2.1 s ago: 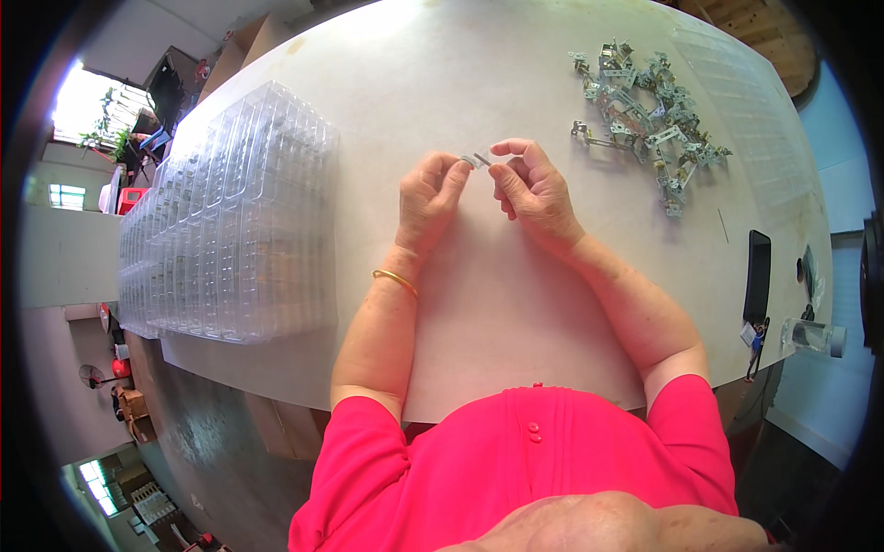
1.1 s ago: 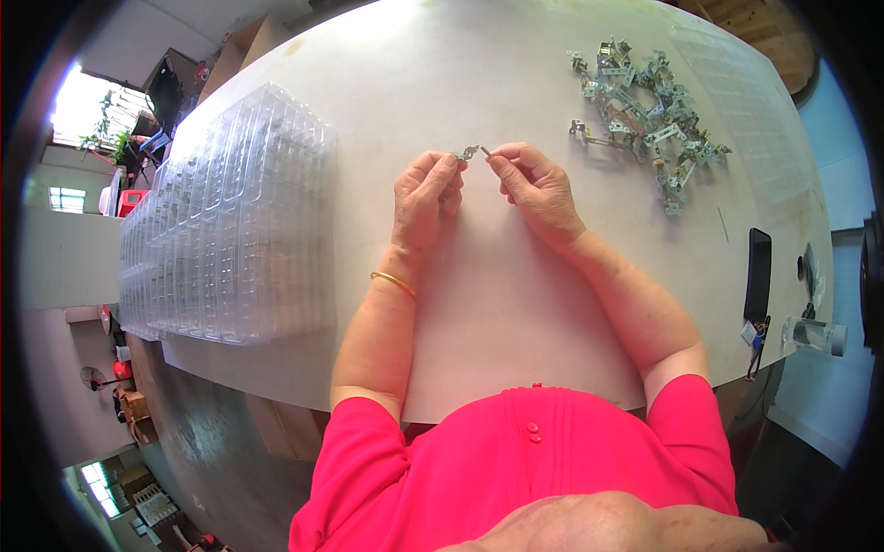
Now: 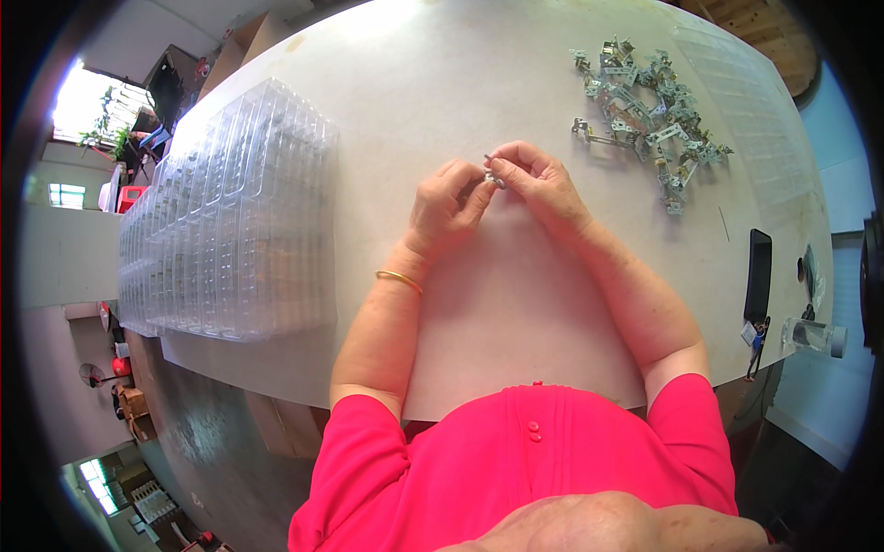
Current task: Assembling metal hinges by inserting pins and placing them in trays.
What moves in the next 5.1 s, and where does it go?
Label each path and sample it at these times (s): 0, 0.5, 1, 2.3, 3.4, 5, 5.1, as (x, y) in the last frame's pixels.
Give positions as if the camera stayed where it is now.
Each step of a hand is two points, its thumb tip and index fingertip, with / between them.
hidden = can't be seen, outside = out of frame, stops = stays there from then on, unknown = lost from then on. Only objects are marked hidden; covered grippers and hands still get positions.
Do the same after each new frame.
bent metal hinge bracket: (490, 178) (478, 173) (492, 150) (483, 143) (466, 141) (192, 257) (194, 251)
thin metal pin: (489, 159) (493, 152) (506, 138) (497, 153) (513, 138) stops
left hand: (488, 181)/(481, 182) (484, 176)/(478, 164) (479, 172)/(479, 166) (476, 162)/(467, 153) (464, 154)/(455, 153) (193, 257)/(193, 263) (192, 256)/(190, 260)
right hand: (497, 162)/(488, 163) (501, 156)/(494, 156) (514, 145)/(508, 141) (508, 166)/(500, 162) (518, 151)/(511, 149) stops

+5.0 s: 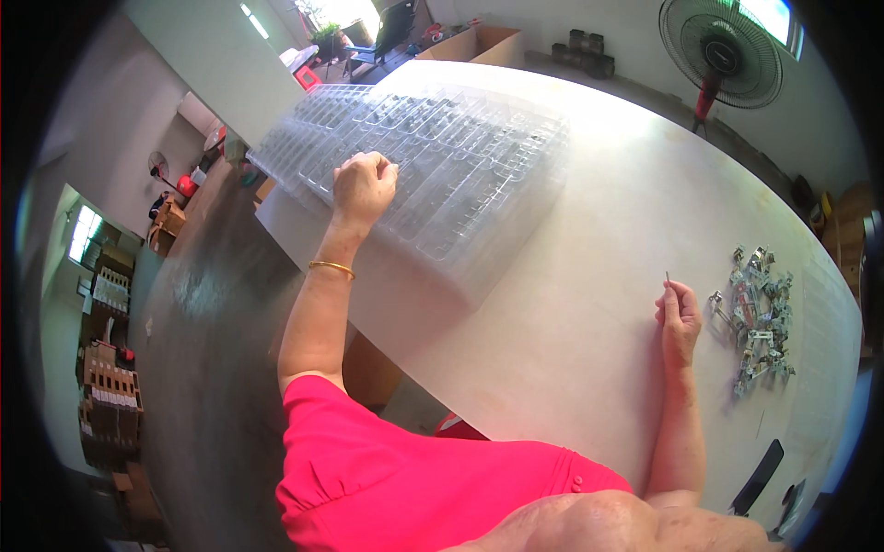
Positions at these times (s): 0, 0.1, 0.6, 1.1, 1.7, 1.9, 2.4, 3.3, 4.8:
bent metal hinge bracket: (722, 313) (722, 313) (722, 313) (729, 315) (701, 282) (654, 262) (649, 267) (654, 264) (662, 266)
thin metal pin: (667, 277) (668, 281) (639, 277) (628, 280) (614, 284) (615, 295) (668, 271) stops
left hand: (395, 167)/(387, 170) (398, 165)/(391, 166) (643, 273)/(645, 271) (714, 307)/(713, 306) (689, 281)/(683, 278) (652, 260)/(641, 261) (648, 269)/(639, 259) (651, 266)/(649, 269) (649, 262)/(652, 269)
right hand: (670, 290)/(666, 286) (668, 292)/(664, 286) (646, 290)/(644, 285) (617, 300)/(625, 301) (623, 297)/(619, 293) (626, 306)/(623, 299) (669, 283)/(662, 279) (672, 290)/(669, 284) (672, 288)/(671, 288)

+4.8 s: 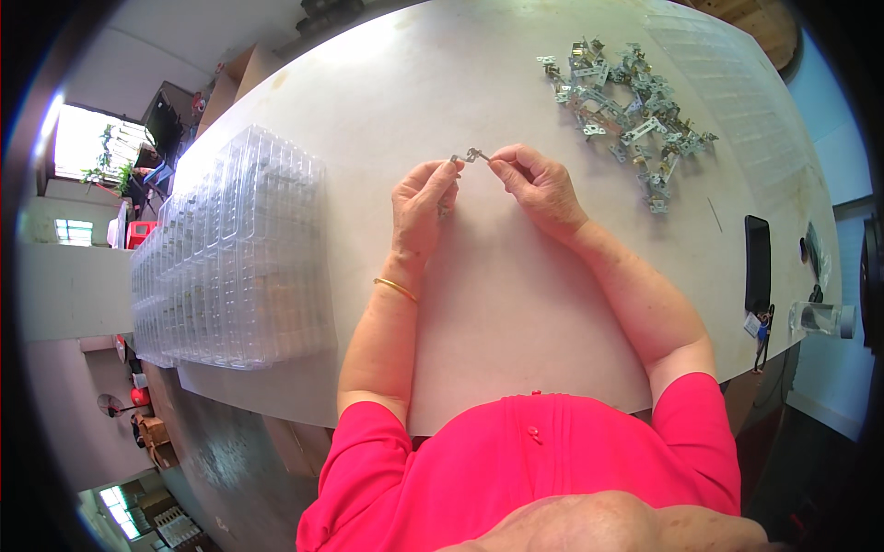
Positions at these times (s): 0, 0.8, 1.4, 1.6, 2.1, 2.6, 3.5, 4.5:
bent metal hinge bracket: (464, 157) (489, 175) (498, 182) (479, 171) (478, 155) (454, 166) (462, 165) (491, 179)
thin metal pin: (483, 156) (481, 158) (513, 143) (494, 171) (514, 137) (493, 154) (478, 162) (495, 146)
left hand: (448, 165)/(459, 167) (471, 180)/(475, 176) (482, 185)/(488, 188) (467, 173)/(476, 180) (454, 168)/(461, 145) (438, 161)/(450, 160) (453, 165)/(455, 174) (478, 178)/(477, 185)
right hand: (494, 167)/(495, 166) (506, 165)/(487, 164) (514, 150)/(507, 156) (502, 171)/(497, 176) (519, 146)/(510, 147) (496, 159)/(491, 161) (487, 172)/(486, 177) (500, 160)/(500, 157)

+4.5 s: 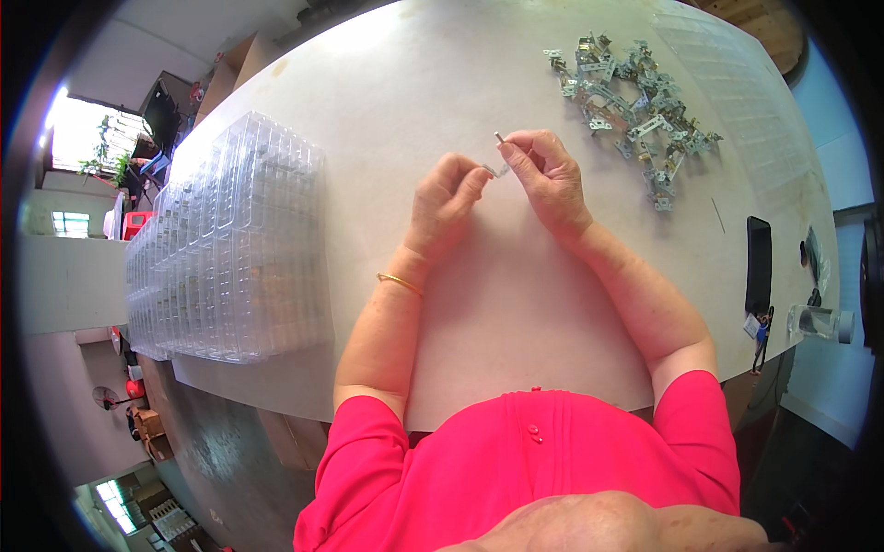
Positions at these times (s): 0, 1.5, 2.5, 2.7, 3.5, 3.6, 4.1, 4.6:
bent metal hinge bracket: (495, 171) (493, 175) (494, 157) (488, 150) (484, 148) (476, 145) (477, 153) (477, 153)
thin metal pin: (500, 138) (485, 158) (504, 135) (504, 132) (479, 163) (488, 155) (494, 148) (505, 140)
left hand: (482, 170)/(481, 178) (483, 177)/(478, 180) (482, 174)/(485, 160) (481, 173)/(485, 159) (480, 171)/(472, 148) (472, 167)/(465, 147) (465, 169)/(462, 161) (473, 164)/(464, 160)
right hand: (505, 152)/(505, 150) (501, 162)/(490, 161) (512, 141)/(503, 141) (514, 142)/(506, 136) (498, 170)/(497, 167) (498, 169)/(497, 167) (504, 157)/(500, 159) (516, 152)/(509, 151)

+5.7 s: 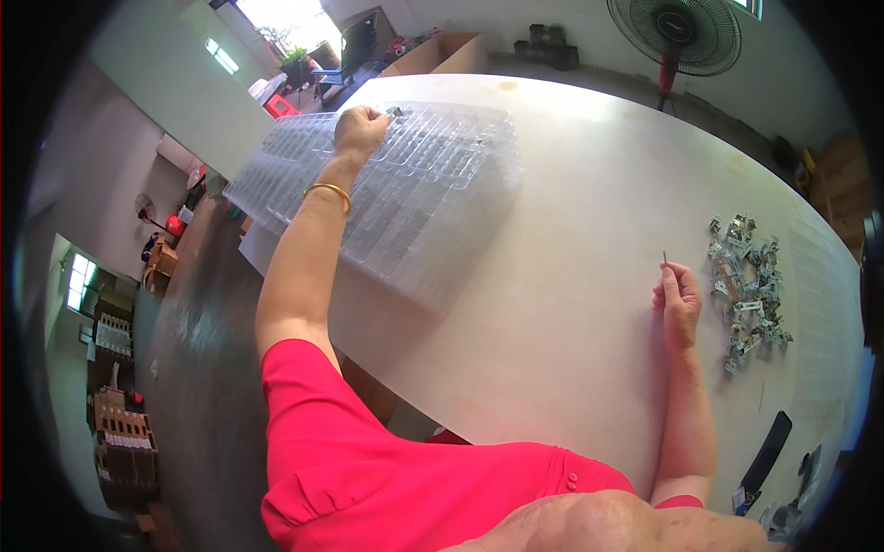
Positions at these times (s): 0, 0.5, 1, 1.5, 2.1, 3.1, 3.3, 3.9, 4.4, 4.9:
bent metal hinge bracket: hidden hidden hidden (739, 269) (735, 261) (644, 249) (623, 257) (633, 256) (630, 273) (631, 255)
thin metal pin: (664, 258) (663, 258) (648, 253) hidden hidden (657, 249) (647, 250) (642, 259) (637, 261) (651, 256)
left hand: (389, 116)/(383, 121) (403, 125)/(393, 128) (420, 114)/(412, 113) (709, 273)/(712, 269) (719, 279)/(723, 276) (639, 230)/(642, 228) (620, 238)/(622, 241) (624, 249)/(621, 253) (630, 267)/(628, 266) (621, 246)/(622, 252)
right hand: (667, 269)/(661, 266) (666, 269)/(660, 267) (655, 267)/(649, 267) (631, 278)/(632, 274) (617, 279)/(619, 270) (656, 263)/(650, 262) (652, 265)/(647, 265) (648, 272)/(645, 270) (644, 274)/(643, 269) (652, 267)/(649, 268)

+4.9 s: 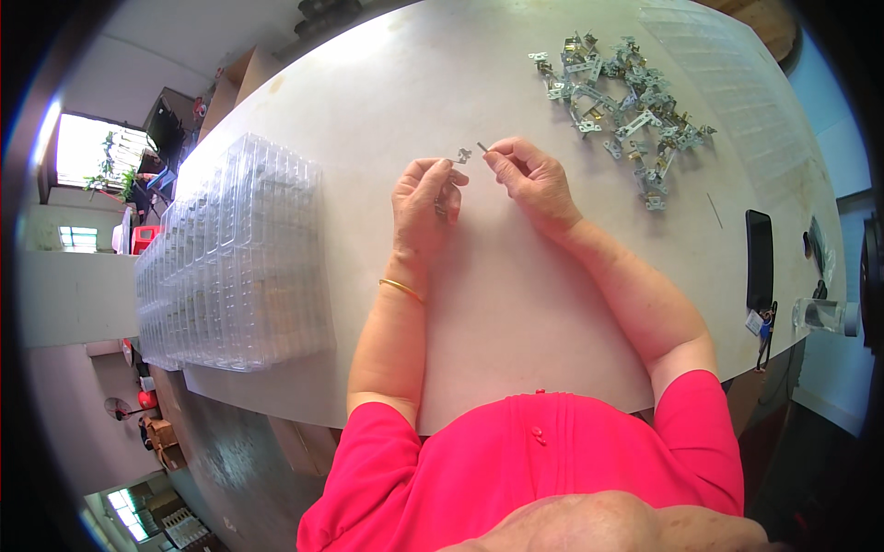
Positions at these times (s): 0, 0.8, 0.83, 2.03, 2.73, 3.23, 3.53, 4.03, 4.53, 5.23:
bent metal hinge bracket: (456, 164) (461, 166) (463, 168) (467, 177) (471, 152) (450, 155) (438, 155) (457, 157) (469, 166) (453, 154)
thin metal pin: (483, 148) (477, 160) (475, 161) (484, 167) (505, 133) (488, 149) (476, 155) stops
left hand: (443, 162)/(450, 166) (444, 163)/(448, 167) (447, 164)/(450, 168) (456, 167)/(463, 174) (450, 163)/(446, 138) (428, 156)/(440, 144) (425, 156)/(439, 155) (441, 161)/(454, 162) (456, 167)/(462, 171) (434, 159)/(446, 162)
right hand: (491, 158)/(490, 160) (488, 168)/(488, 166) (490, 167)/(488, 166) (496, 164)/(490, 166) (512, 137)/(500, 140) (493, 153)/(483, 158) (484, 160)/(474, 164) (485, 158)/(480, 164) stops

